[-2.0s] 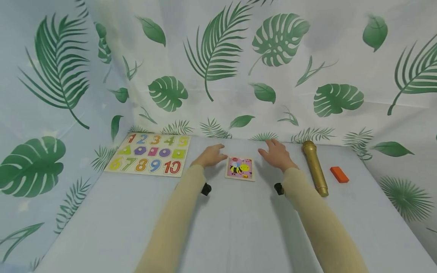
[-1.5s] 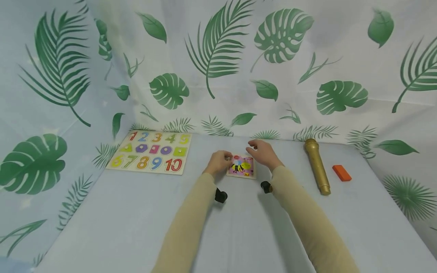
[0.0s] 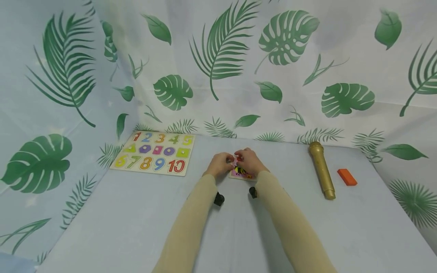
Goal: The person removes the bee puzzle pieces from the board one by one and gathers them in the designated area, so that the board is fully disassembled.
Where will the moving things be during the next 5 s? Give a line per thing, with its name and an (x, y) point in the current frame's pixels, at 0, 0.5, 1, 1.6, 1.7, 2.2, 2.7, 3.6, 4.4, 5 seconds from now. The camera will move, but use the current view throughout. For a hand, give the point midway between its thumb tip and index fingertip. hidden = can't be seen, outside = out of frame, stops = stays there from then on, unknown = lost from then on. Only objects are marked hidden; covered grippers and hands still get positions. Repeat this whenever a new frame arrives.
pink puzzle piece with red flower: (236, 159) (236, 160) (236, 160) (247, 158) (253, 157) (268, 160) (268, 159) hidden (270, 158) (270, 158)
right hand: (243, 158) (244, 160) (244, 160) (255, 157) (262, 156) (277, 159) (275, 158) (264, 157) (247, 161) (247, 161)

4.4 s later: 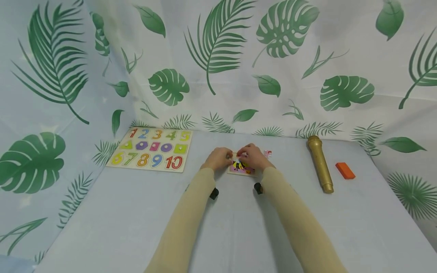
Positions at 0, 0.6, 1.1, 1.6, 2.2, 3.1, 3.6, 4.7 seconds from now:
pink puzzle piece with wing tip: (240, 156) (241, 156) (241, 156) (242, 155) (243, 156) (264, 152) (279, 153) (277, 154)
right hand: (245, 157) (245, 157) (246, 156) (247, 156) (247, 156) (270, 152) (286, 154) (284, 155)

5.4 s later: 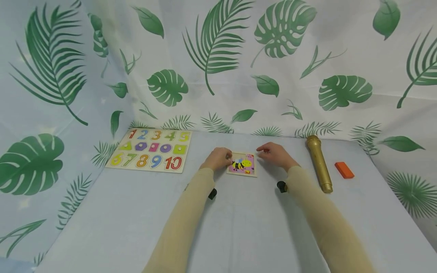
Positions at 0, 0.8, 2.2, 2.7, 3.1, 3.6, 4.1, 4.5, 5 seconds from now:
pink corner puzzle piece with antennae: (250, 157) (250, 157) (249, 158) (249, 158) (250, 158) (263, 155) (287, 155) (291, 157) (291, 157)
right hand: (265, 153) (254, 159) (253, 160) (254, 160) (255, 158) (268, 155) (292, 155) (296, 157) (296, 158)

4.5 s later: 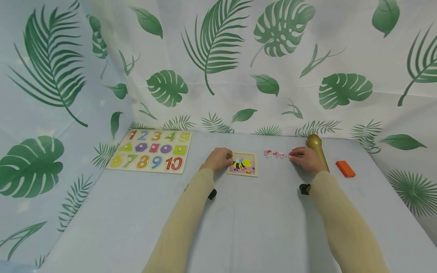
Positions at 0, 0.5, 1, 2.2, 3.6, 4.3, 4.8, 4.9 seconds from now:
right hand: (297, 156) (297, 157) (297, 157) (246, 157) (241, 161) stops

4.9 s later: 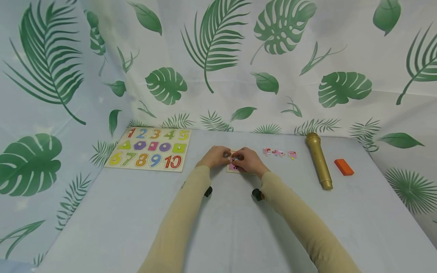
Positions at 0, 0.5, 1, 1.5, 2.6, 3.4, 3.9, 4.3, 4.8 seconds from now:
puzzle piece with bee tail: (234, 161) (234, 158) (257, 154) (268, 159) stops
right hand: (240, 159) (242, 156) (263, 153) (274, 160) (272, 159) (250, 159) stops

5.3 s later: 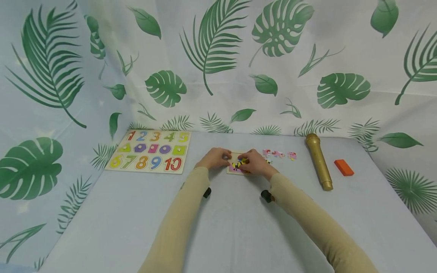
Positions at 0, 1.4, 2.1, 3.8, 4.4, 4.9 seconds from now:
puzzle piece with bee stripes: (241, 162) (255, 158) (278, 161) stops
right hand: (246, 163) (260, 157) (283, 163) (279, 158) (254, 162) (253, 164)

